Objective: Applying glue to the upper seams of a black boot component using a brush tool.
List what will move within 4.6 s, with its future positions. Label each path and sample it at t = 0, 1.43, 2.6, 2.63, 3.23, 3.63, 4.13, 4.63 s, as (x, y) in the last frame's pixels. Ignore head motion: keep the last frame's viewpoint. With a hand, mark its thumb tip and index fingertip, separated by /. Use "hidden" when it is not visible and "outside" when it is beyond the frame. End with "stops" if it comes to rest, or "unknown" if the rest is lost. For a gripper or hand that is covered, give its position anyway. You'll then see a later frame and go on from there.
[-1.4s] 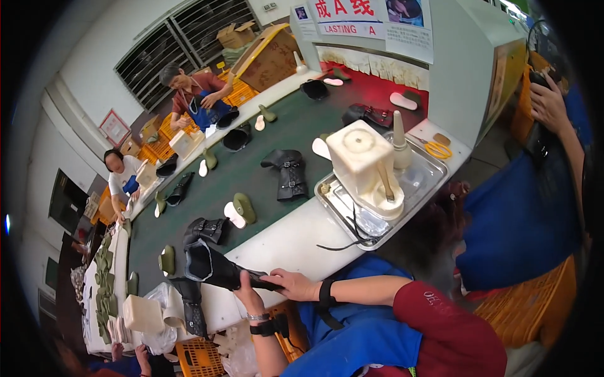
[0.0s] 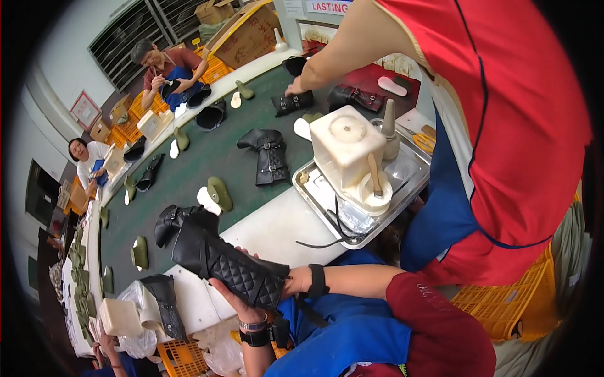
black buckled boot upper: (226, 264) (226, 243) (226, 245) (225, 244) (237, 220) (235, 219) (146, 229) (125, 254)
left hand: (205, 280)/(227, 250) (262, 268)/(211, 254) (225, 294)/(225, 283) (223, 293)/(224, 283) (236, 285)/(226, 279) (236, 277)/(239, 272) (130, 284)/(132, 283) (123, 282)/(124, 282)
right hand: (250, 293)/(232, 277) (254, 284)/(244, 248) (242, 289)/(236, 276) (242, 291)/(238, 278) (243, 259)/(243, 259) (239, 259)/(240, 258) (252, 273)/(245, 261) (294, 298)/(272, 288)

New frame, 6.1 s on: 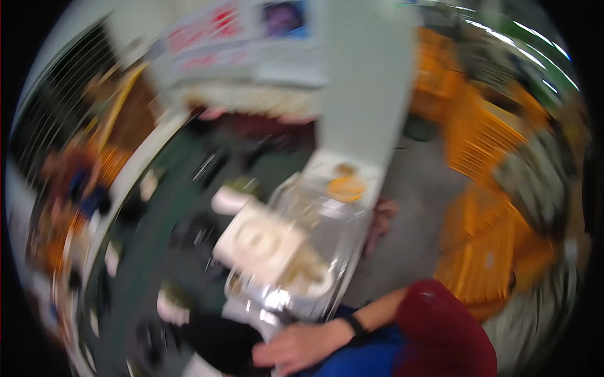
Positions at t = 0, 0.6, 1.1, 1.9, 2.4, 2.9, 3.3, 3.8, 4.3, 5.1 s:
black buckled boot upper: (225, 346) (229, 330) (236, 310) (237, 341) (259, 346) (304, 339) (318, 336) (308, 343) (298, 334) (292, 335)
wooden-handled glue brush: (310, 268) (310, 268) (310, 268) (310, 268) (328, 245) (335, 240) (313, 280) (318, 281) (298, 283) (288, 285)
left hand: (270, 361)/(238, 348) outside/(245, 371) (268, 356)/(235, 347) outside/(235, 356) outside/(242, 352) outside/(298, 353) outside/(309, 349) outside/(298, 353) (317, 374)/(277, 340) (312, 369)/(275, 344)
right hand: (281, 372)/(262, 361) outside outside/(282, 372) (322, 264)/(315, 241) (324, 247)/(325, 246) (336, 230)/(333, 230) (310, 281)/(302, 280) (315, 289)/(311, 287) (294, 288)/(293, 284) (283, 291)/(290, 288)

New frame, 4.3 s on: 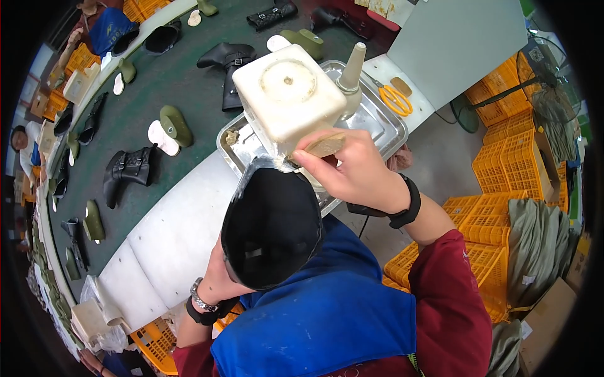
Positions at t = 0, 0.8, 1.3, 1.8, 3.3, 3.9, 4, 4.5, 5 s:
black buckled boot upper: (272, 226) (264, 224) (238, 210) (229, 206) (158, 195) (237, 206) (242, 207) (241, 208) (229, 201)
wooden-handled glue brush: (316, 151) (304, 145) (287, 166) (291, 167) (364, 160) (340, 120) (322, 128) (311, 128) (291, 152)
left hand: (269, 287)/(244, 223) (266, 277)/(239, 227) (255, 248)/(226, 221) (248, 243)/(221, 217) (185, 215)/(170, 188) (263, 245)/(248, 217) (266, 249)/(252, 220) (264, 247)/(251, 221) (237, 227)/(225, 205)
right hand: (304, 159)/(304, 154) (291, 154)/(301, 155) (280, 170)/(283, 165) (284, 171)/(287, 167) (361, 156)/(362, 159) (332, 112)/(320, 116) (306, 123)/(299, 123) (292, 137)/(294, 140) (277, 170)/(283, 170)

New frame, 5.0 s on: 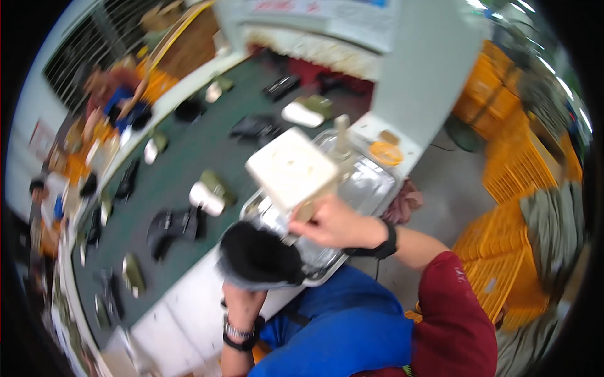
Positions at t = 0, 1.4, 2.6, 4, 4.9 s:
black buckled boot upper: (260, 256) (182, 259) (272, 269) (262, 275) (252, 275)
wooden-handled glue brush: (302, 213) (346, 192) (298, 218) (295, 213) (294, 211)
left hand: (267, 277)/(257, 259) (150, 283)/(167, 225) (269, 262)/(231, 234) (261, 277)/(234, 249) (223, 274)/(228, 250)
right hand: (294, 228)/(298, 227) (347, 189)/(338, 185) (290, 229)/(293, 226) (283, 221)/(284, 220) (281, 222)/(280, 220)

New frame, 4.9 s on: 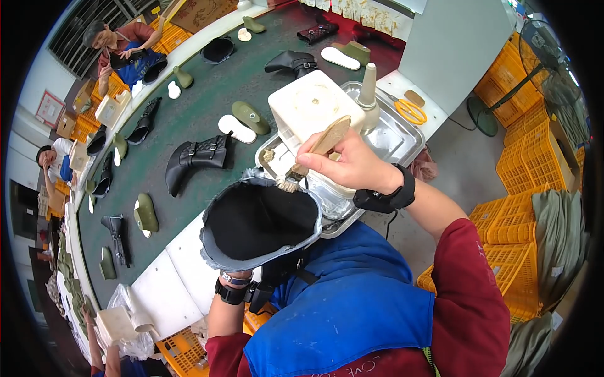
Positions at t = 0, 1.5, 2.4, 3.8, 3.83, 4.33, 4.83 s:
black buckled boot upper: (261, 224) (173, 247) (151, 272) (162, 255) (163, 255) (148, 261) (117, 256)
wooden-handled glue brush: (316, 151) (362, 169) (352, 160) stops
left hand: (230, 222)/(237, 197) (222, 224)/(223, 211) (221, 282)/(222, 253) (216, 270)/(203, 261) (216, 270)/(203, 261) (206, 284)/(200, 276) (143, 272)/(141, 269)
right hand: (302, 160)/(300, 160) (364, 165)/(364, 162) (244, 249)/(235, 235) (250, 273)/(234, 261) stops

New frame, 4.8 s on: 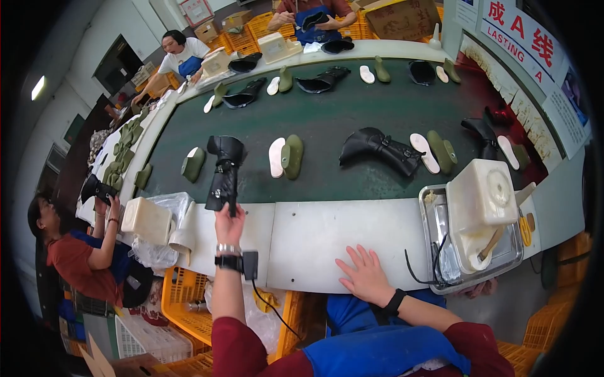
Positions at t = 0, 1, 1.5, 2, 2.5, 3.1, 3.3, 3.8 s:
black buckled boot upper: (225, 173) (258, 186) hidden hidden hidden hidden hidden hidden
left hand: (226, 204)/(225, 199) (357, 304)/(367, 280) (409, 340)/(436, 331) (486, 362)/(502, 356) (559, 286)/(549, 294) (556, 287)/(557, 278) (561, 285)/(562, 282) unknown
right hand: (343, 280)/(340, 261) (373, 289)/(368, 275) unknown

